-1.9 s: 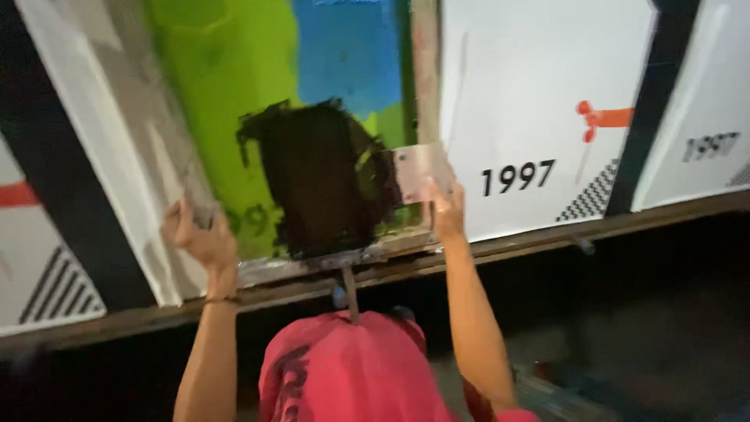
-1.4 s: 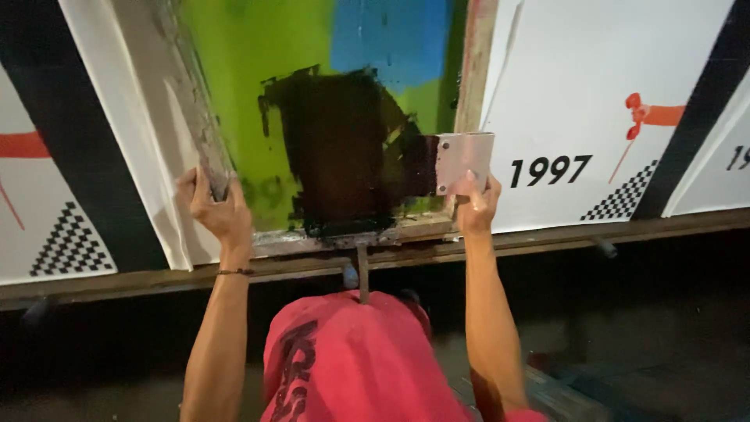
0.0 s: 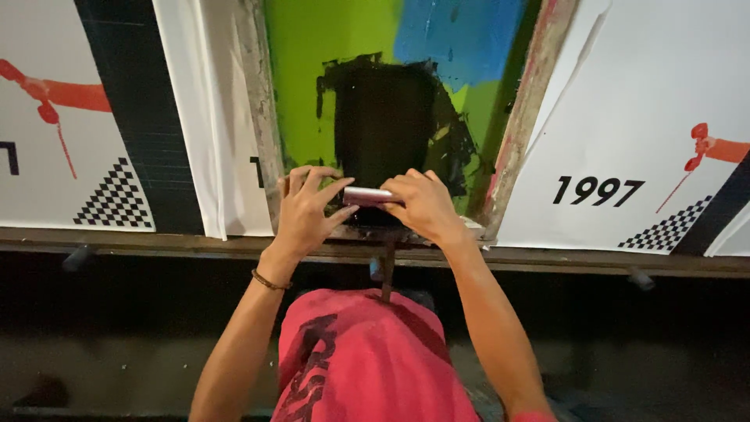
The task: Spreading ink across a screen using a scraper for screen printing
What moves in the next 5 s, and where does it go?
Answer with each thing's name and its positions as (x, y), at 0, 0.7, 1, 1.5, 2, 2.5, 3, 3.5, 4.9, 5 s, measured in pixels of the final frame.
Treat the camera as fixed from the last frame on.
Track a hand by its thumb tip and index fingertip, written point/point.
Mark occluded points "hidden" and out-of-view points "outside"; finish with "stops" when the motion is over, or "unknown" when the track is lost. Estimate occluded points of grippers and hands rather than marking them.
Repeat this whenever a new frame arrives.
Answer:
small metal-handled squeegee: (371, 199) (389, 192) (401, 200) (397, 186) (389, 114) (384, 215) (392, 118) (385, 221) (392, 107) (392, 99)
left hand: (355, 207)/(349, 180) (369, 198)/(367, 183) (381, 207)/(379, 192) (374, 195)/(374, 174) (353, 134)/(363, 122) (357, 235)/(367, 226) (359, 142)/(366, 129) (358, 242)/(365, 229) (356, 129)/(361, 118) (357, 125)/(361, 110)
right hand: (381, 206)/(385, 196) (402, 203)/(412, 194) (414, 209)/(420, 199) (414, 198)/(417, 185) (409, 121)/(408, 117) (401, 227)/(397, 218) (413, 128)/(411, 122) (406, 227)/(400, 220) (419, 113)/(415, 107) (415, 108)/(412, 101)

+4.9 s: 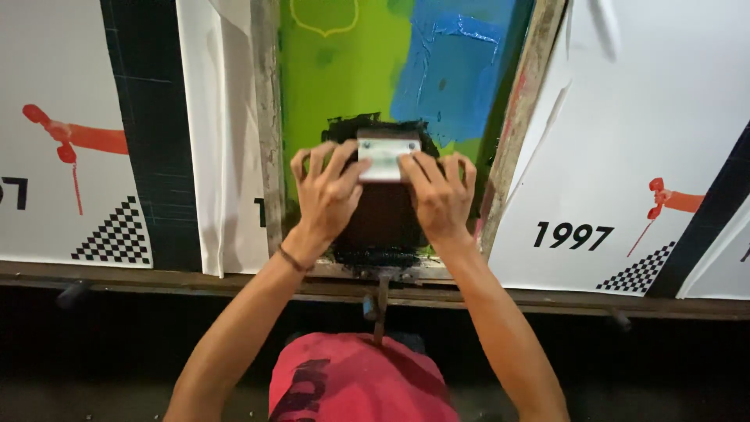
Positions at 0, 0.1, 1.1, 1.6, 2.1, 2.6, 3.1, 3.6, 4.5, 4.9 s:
small metal-handled squeegee: (388, 157) (388, 150) (378, 271) (379, 283) (451, 227) (479, 214) (479, 208) (493, 222) (483, 215) (485, 213)
left hand: (355, 175)/(361, 166) (356, 171)/(361, 159) (354, 291)/(361, 278) (356, 304)/(362, 290) (295, 208)/(268, 186) (283, 172)/(260, 159) (270, 171)/(253, 150) (276, 180)/(259, 150) (270, 179)/(248, 148) (270, 180)/(248, 148)
right hand: (412, 163)/(408, 158) (409, 159)/(406, 153) (397, 282)/(389, 271) (402, 297)/(390, 286) (458, 246)/(463, 232) (492, 213)/(484, 221) (497, 218)/(508, 225) (508, 238)/(512, 226) (501, 220)/(514, 227) (500, 222)/(513, 226)

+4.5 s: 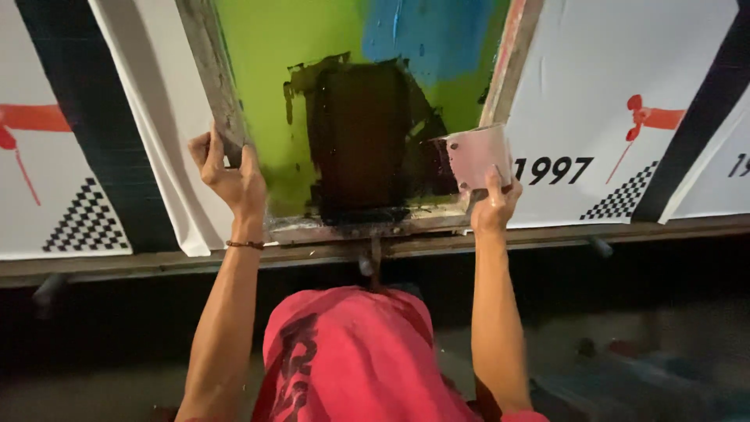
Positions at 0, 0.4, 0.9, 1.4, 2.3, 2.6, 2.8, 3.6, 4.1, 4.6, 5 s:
small metal-handled squeegee: (471, 161) (473, 158) (463, 157) (455, 158) (470, 161) (466, 160) (466, 159) (361, 197) (350, 201) (385, 199) (382, 195)
left hand: (245, 147)/(214, 115) (245, 149)/(214, 115) (247, 150)/(222, 117) (247, 143)/(223, 121) (249, 148)/(225, 119) (247, 149)/(222, 119) (249, 147)/(221, 114) (345, 208)/(339, 187) (329, 209)/(323, 191) (367, 206)/(362, 191) (365, 201)/(357, 183)
right hand: (490, 163)/(503, 169) (489, 166)/(502, 168) (484, 154)/(477, 165) (479, 164)/(489, 163) (493, 166)/(490, 167) (492, 160)/(493, 133) (483, 164)/(485, 140) (372, 203)/(372, 189) (362, 203)/(366, 194) (396, 202)/(402, 198) (393, 196)/(400, 191)

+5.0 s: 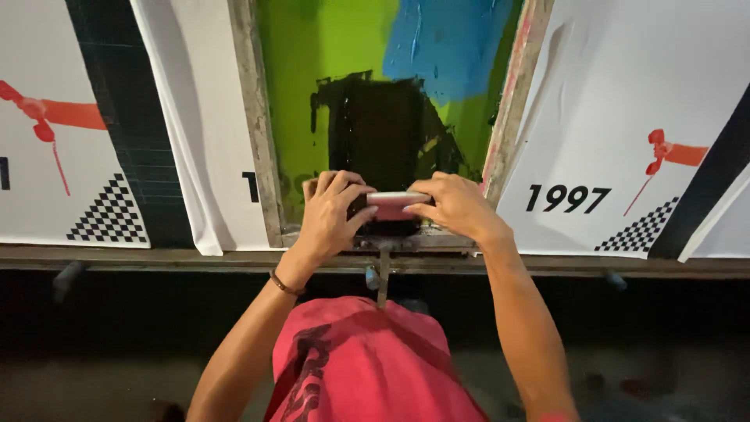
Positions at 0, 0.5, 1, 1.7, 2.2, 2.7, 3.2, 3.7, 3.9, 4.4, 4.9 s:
small metal-handled squeegee: (395, 206) (382, 122) (381, 185) (375, 117) (377, 231) (383, 124) (378, 233) (381, 115) (379, 136) (379, 226) (381, 245)
left hand: (378, 211)/(371, 193) (352, 145)/(358, 129) (355, 210)/(361, 197) (347, 149)/(348, 126) (355, 252)/(363, 242) (359, 147)/(363, 134) (356, 247)/(363, 244) (353, 129)/(357, 126) (355, 147)/(356, 147) (360, 240)/(363, 236) (362, 264)/(366, 254)
right hand: (406, 209)/(414, 205) (407, 131)/(407, 123) (400, 200)/(401, 197) (393, 125)/(399, 124) (395, 244)/(393, 235) (409, 132)/(413, 130) (397, 251)/(393, 237) (406, 122)/(405, 115) (406, 152)/(402, 140) (398, 244)/(393, 229) (397, 262)/(397, 250)

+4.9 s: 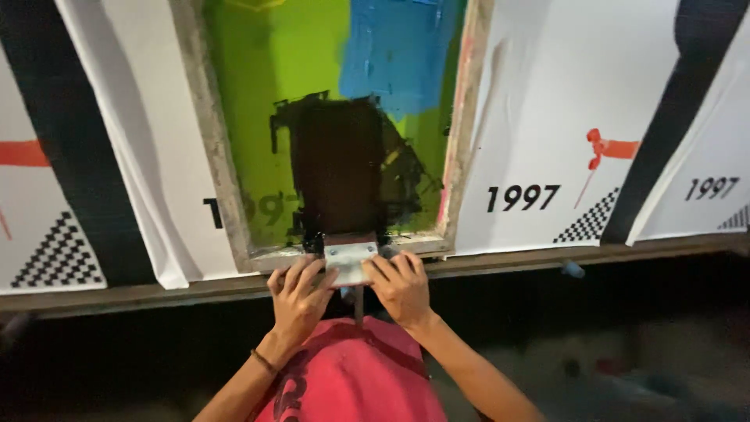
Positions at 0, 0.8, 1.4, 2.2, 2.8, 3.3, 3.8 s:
small metal-handled squeegee: (350, 260) (416, 201) (437, 175) (460, 179) (449, 180) (441, 177) (435, 176)
left hand: (333, 282)/(337, 271) (241, 185)/(200, 162) (232, 172)/(203, 150) (215, 158)/(182, 123) (222, 161)/(191, 129) (221, 166)/(193, 140) (216, 162)/(197, 137)
right hand: (368, 276)/(366, 263) (427, 216)/(432, 209) (449, 186)/(465, 170) (480, 193)/(480, 193) (463, 183)/(460, 195) (454, 177)/(454, 179) (457, 184)/(467, 159)

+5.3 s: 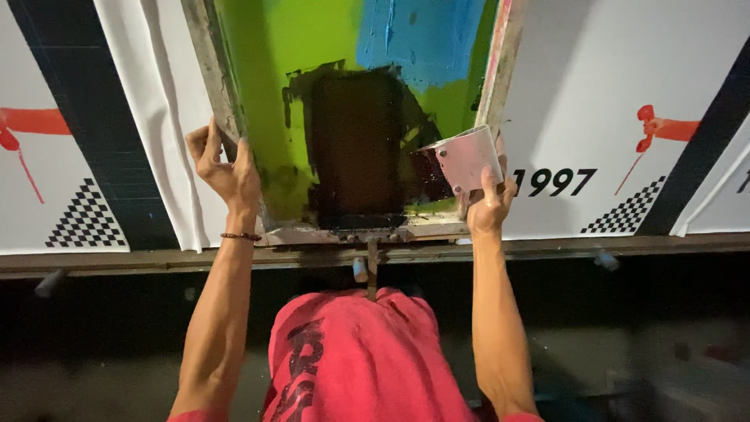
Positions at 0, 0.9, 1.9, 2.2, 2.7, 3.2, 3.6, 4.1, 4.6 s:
small metal-handled squeegee: (463, 163) (434, 157) (390, 218) (357, 204) (357, 205) (381, 204) (361, 122) (363, 208) (352, 105)
left hand: (245, 141)/(216, 113) (249, 136)/(212, 112) (324, 197)/(323, 179) (336, 216)/(330, 196) (334, 211)/(325, 197) (359, 211)/(360, 194) (340, 144)/(340, 126) (343, 230)/(347, 222) (329, 133)/(325, 129)
right hand: (487, 172)/(484, 163) (445, 169)/(451, 162) (412, 228)/(404, 211) (369, 210)/(370, 197) (366, 206)/(368, 198) (389, 207)/(391, 201) (386, 135)/(383, 125) (386, 226)/(378, 216) (386, 118)/(374, 109)

